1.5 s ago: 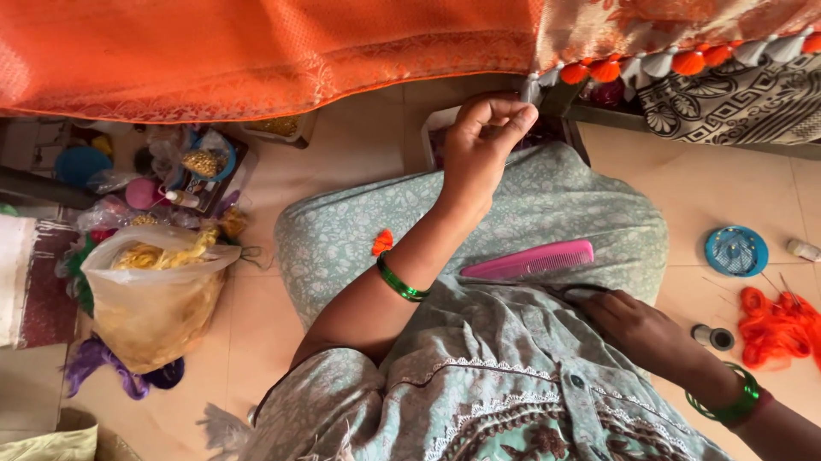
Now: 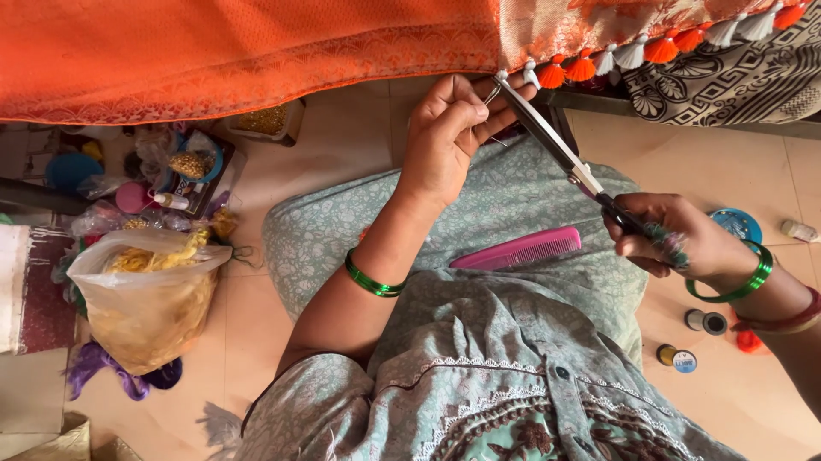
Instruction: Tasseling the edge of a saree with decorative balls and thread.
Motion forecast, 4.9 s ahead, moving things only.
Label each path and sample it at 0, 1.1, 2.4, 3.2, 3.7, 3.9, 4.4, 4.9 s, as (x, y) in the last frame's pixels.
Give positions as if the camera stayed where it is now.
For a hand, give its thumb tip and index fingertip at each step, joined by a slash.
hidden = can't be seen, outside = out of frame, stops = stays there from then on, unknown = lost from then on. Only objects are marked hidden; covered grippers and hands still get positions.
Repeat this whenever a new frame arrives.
large black-handled scissors: (584, 179) (596, 192) (587, 199) (613, 175) (575, 215) (576, 215) (579, 188) (600, 193)
bundle of silver-grey thread: (523, 82) (495, 124) (491, 123) (494, 106) (507, 112) (514, 87) (468, 85) (473, 99)
orange saree with tassels: (372, 45) (372, 45) (372, 45) (372, 45) (329, 29) (341, 26) (361, 19) (357, 21)
left hand: (477, 106)/(475, 107) (517, 81)/(517, 61) (509, 83)/(508, 72) (507, 114)/(487, 99) (492, 88)/(518, 58) (512, 87)/(524, 57) (507, 24)/(513, 35) (506, 38)/(495, 52)
right hand: (624, 251)/(619, 246) (618, 267)/(631, 256) (607, 269)/(613, 256) (594, 237)/(605, 228) (568, 267)/(578, 260) (566, 266)/(577, 255) (549, 234)/(598, 238) (563, 237)/(611, 253)

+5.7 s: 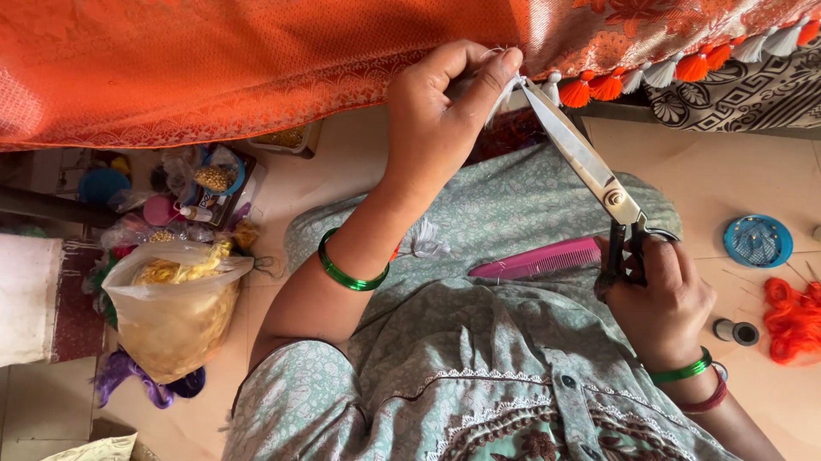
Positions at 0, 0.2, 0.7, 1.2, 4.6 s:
large black-handled scissors: (616, 201) (616, 200) (634, 196) (592, 208) hidden
bundle of silver-grey thread: (498, 105) (499, 106) (499, 106) (449, 122) (409, 145)
orange saree with tassels: (372, 51) (374, 52) (377, 54) (356, 55) (309, 78)
left hand: (512, 58)/(507, 77) (513, 60)/(511, 77) (512, 59)/(507, 80) (499, 39)/(496, 74) (522, 52)/(499, 72)
right hand: (595, 255)/(639, 253) (595, 257)/(639, 249) (602, 251)/(645, 259) (576, 255)/(620, 252) unknown

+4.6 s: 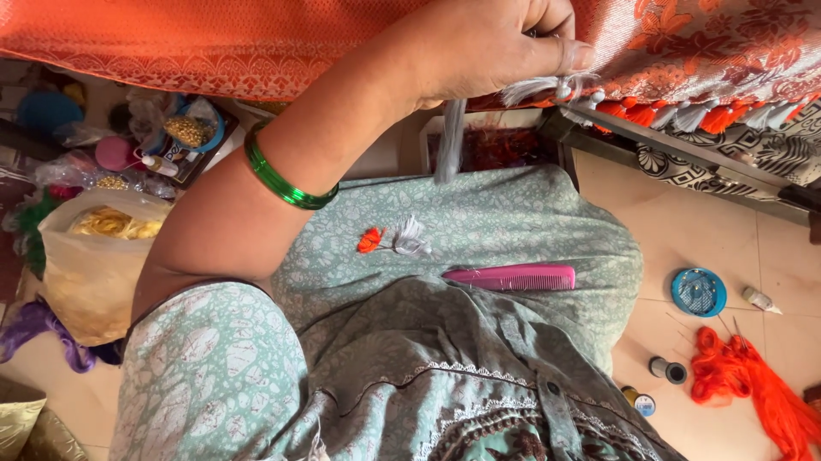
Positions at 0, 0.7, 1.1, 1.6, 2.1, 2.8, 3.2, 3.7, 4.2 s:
large black-handled scissors: hidden hidden (614, 298) (539, 330) (548, 328) (550, 327) (689, 227) (674, 214) (659, 200)
bundle of silver-grey thread: (453, 128) (455, 130) (567, 115) (523, 144) (535, 114) (537, 121) (517, 147) (500, 144) (479, 155)
orange saree with tassels: (372, 36) (374, 41) (443, 26) (396, 37) (393, 24) (378, 24) (411, 44) (420, 39) (424, 48)
left hand: (591, 61)/(559, 77) (590, 68)/(551, 81) (595, 130)/(570, 113) (541, 105)/(546, 95) (552, 126)/(547, 104) (566, 106)/(575, 94) (550, 100)/(561, 92) (566, 88)/(563, 101) (572, 109)/(568, 107)

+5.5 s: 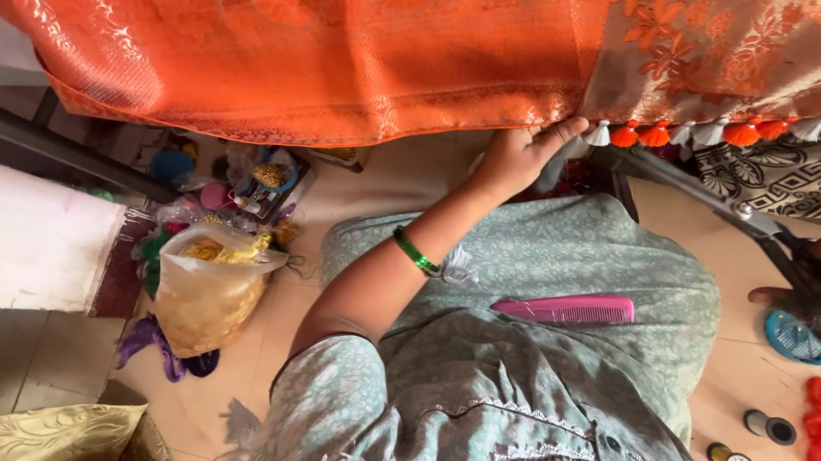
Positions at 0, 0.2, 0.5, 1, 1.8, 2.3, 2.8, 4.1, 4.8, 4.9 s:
large black-handled scissors: hidden hidden (708, 183) (677, 158) (673, 232) (597, 336) stops
bundle of silver-grey thread: (555, 166) (550, 159) (557, 151) (558, 151) (529, 196) (501, 232) (495, 230) (656, 225) (600, 267) (565, 257)
orange saree with tassels: (423, 67) (441, 76) stops
left hand: (579, 127)/(581, 114) (561, 130)/(573, 118) (561, 140)/(576, 132) (561, 150)/(574, 150) (537, 181)/(548, 184) (489, 282)/(499, 285) (449, 250)/(461, 259) (609, 253)/(585, 250) (585, 273)/(591, 264) (513, 254)/(529, 244)

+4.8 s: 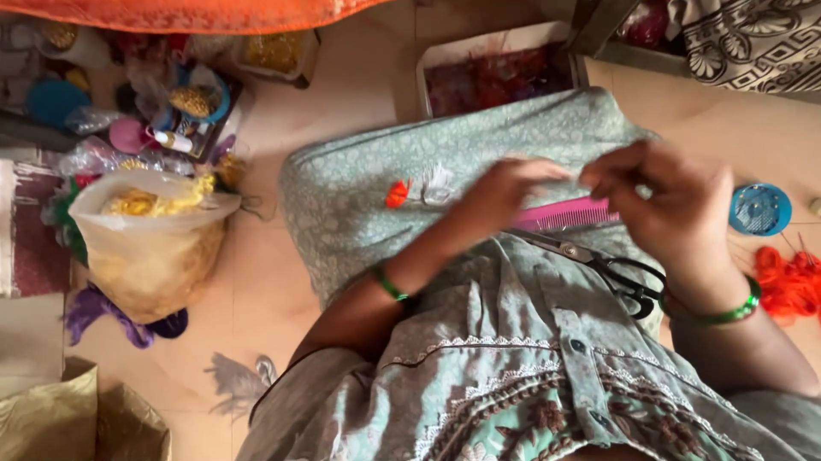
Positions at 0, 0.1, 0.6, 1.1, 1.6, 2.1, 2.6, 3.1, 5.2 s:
pink plastic comb: (561, 215) (561, 215) (561, 215) (576, 217) (576, 235) (562, 220) (585, 216) (598, 209) (598, 209)
bundle of silver-grey thread: (573, 178) (535, 170) (364, 216) (327, 211) stops
orange saree with tassels: (244, 12) (244, 12) (244, 12) outside outside outside outside outside hidden
left hand: (558, 191)/(565, 181) (482, 179)/(499, 166) (288, 226)/(272, 203) outside (625, 15)/(630, 15) outside outside (583, 9)/(576, 12) (606, 198)/(610, 191)
right hand: (595, 176)/(594, 171) (591, 159)/(592, 157) (473, 184)/(473, 164) (625, 217)/(617, 212) (603, 221)/(594, 215) (610, 224)/(602, 218) (621, 217)/(614, 210) (697, 222)/(688, 218) (762, 228)/(767, 218)

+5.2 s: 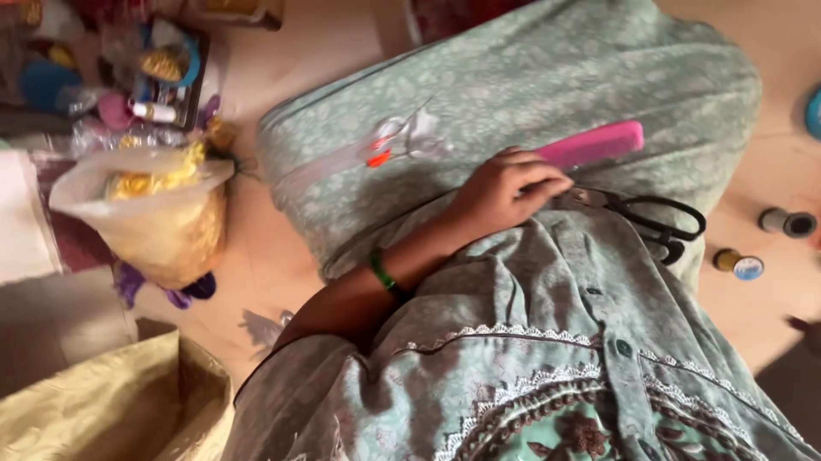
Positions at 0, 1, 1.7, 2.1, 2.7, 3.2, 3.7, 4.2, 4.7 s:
pink plastic comb: (584, 147) (584, 147) (731, 99) (661, 155) (595, 170) (679, 126) (684, 127) (588, 169) (723, 144)
small bundle of orange thread: hidden (358, 248) (561, 204) (641, 186) (636, 181) (625, 179) (616, 176) (595, 185) (602, 185)
left hand: (563, 186)/(566, 176) (466, 190)/(463, 176) (544, 98)/(548, 93) (627, 191)/(635, 192) (606, 193)/(607, 189) (594, 196)/(598, 193) (581, 194)/(583, 194) (555, 201)/(558, 204) (561, 199)/(562, 202)
right hand: (731, 184)/(735, 173) (481, 171)/(482, 146) (694, 162)/(697, 157) (669, 187)/(684, 189) (659, 197)/(661, 195) (678, 178)/(679, 182) (673, 176)/(681, 167) (654, 198)/(651, 185) (697, 190)/(703, 181)

